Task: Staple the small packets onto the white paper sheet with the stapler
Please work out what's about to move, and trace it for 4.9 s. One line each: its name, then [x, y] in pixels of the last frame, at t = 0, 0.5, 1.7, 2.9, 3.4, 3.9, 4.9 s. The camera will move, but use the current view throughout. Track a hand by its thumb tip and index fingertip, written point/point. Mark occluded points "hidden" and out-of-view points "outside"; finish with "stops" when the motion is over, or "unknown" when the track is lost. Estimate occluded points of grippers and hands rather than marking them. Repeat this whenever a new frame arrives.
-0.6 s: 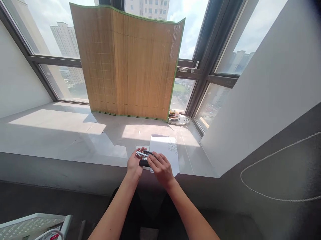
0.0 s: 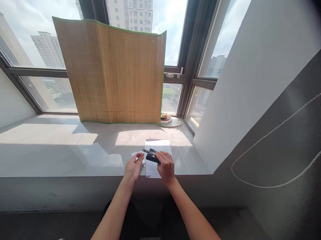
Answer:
small strip of metal staples: [136, 160] hidden hidden [135, 146] [138, 156] [135, 149] [141, 151]
left hand: [136, 157]/[137, 153] [143, 155]/[142, 155] [131, 155]/[126, 151] [136, 148]/[139, 146] [141, 157]/[141, 154] [135, 151]/[136, 149] [144, 152]/[146, 151]
right hand: [161, 159]/[154, 154] [153, 154]/[154, 151] [172, 137]/[175, 136] [172, 147]/[173, 142] [156, 156]/[156, 150] [157, 158]/[155, 152] [157, 158]/[155, 152]

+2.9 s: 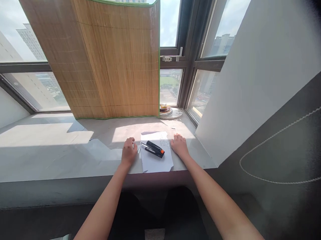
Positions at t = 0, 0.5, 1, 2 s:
small strip of metal staples: [133, 142] [137, 152] [133, 146] [140, 147]
left hand: [135, 144]/[137, 142] [140, 153]/[140, 150] [133, 148]/[134, 145] [143, 148]/[145, 147]
right hand: [173, 140]/[174, 135] [156, 152]/[156, 146] [157, 154]/[154, 148] [157, 154]/[154, 148]

